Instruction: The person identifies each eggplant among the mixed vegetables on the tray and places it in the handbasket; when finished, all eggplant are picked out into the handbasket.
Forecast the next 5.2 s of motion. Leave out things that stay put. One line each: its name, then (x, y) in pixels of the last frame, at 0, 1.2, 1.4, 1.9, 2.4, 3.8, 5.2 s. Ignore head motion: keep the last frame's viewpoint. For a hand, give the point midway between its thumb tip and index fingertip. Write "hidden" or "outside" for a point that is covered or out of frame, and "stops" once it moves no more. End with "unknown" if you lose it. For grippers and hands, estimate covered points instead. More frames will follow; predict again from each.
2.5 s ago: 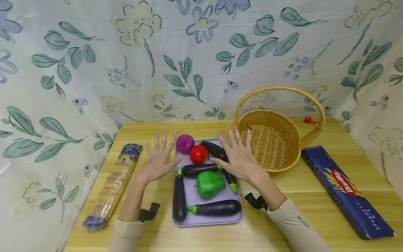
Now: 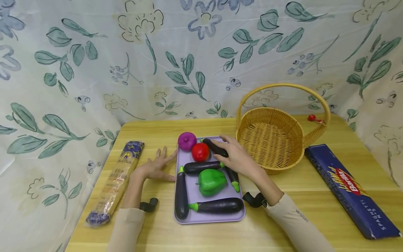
dark purple eggplant: (216, 147) (216, 145) (219, 141) (247, 129) (275, 125) (271, 130) (272, 133)
right hand: (216, 149) (218, 149) (222, 144) (254, 132) (283, 124) (279, 130) (270, 123)

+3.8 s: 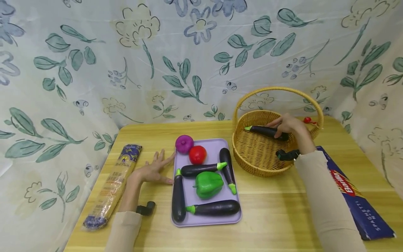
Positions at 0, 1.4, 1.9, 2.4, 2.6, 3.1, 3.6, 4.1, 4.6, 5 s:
dark purple eggplant: (201, 169) (201, 169) (201, 169) (201, 169) (201, 169) (201, 169) (201, 169) (201, 169) (201, 168) (205, 159)
right hand: (275, 132) (266, 125) (246, 137) (213, 159) (208, 163) (205, 166) (204, 168) (204, 168) (204, 167) (209, 158)

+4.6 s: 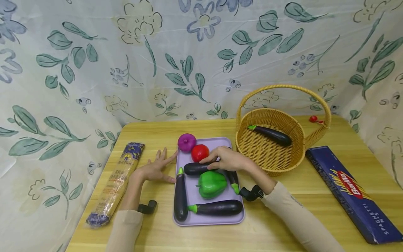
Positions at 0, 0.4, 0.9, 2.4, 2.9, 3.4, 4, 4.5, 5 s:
dark purple eggplant: (203, 167) (208, 158) (233, 140) (266, 135) stops
right hand: (207, 167) (212, 158) (241, 139) (267, 132) (269, 135) (269, 135) (266, 131) (248, 133) (230, 160)

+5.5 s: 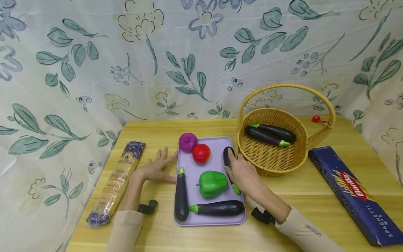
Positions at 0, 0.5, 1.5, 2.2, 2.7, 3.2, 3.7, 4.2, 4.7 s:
dark purple eggplant: (230, 167) (230, 167) (231, 165) (267, 138) (267, 139) (264, 143) stops
right hand: (230, 159) (228, 158) (229, 156) (264, 131) (261, 134) stops

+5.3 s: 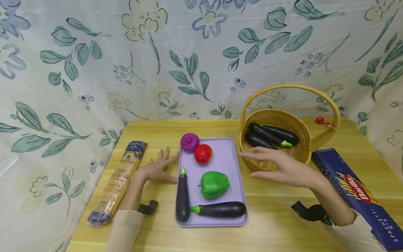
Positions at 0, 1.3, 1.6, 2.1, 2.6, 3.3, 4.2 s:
dark purple eggplant: (220, 210) (219, 211) (220, 211) (231, 202) (272, 135) (280, 130) (272, 144)
right hand: (249, 168) (226, 215) (226, 215) (243, 203) (287, 141) (286, 130) (276, 143)

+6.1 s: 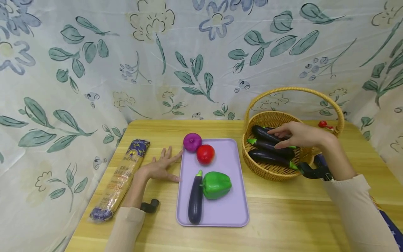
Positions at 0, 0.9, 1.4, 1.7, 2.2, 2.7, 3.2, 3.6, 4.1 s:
dark purple eggplant: (196, 199) (196, 199) (196, 199) (196, 200) (196, 200) (195, 200) (189, 193) (223, 164) (274, 134)
right hand: (274, 141) (197, 210) (194, 217) (196, 218) (199, 219) (195, 221) (184, 211) (214, 175) (264, 136)

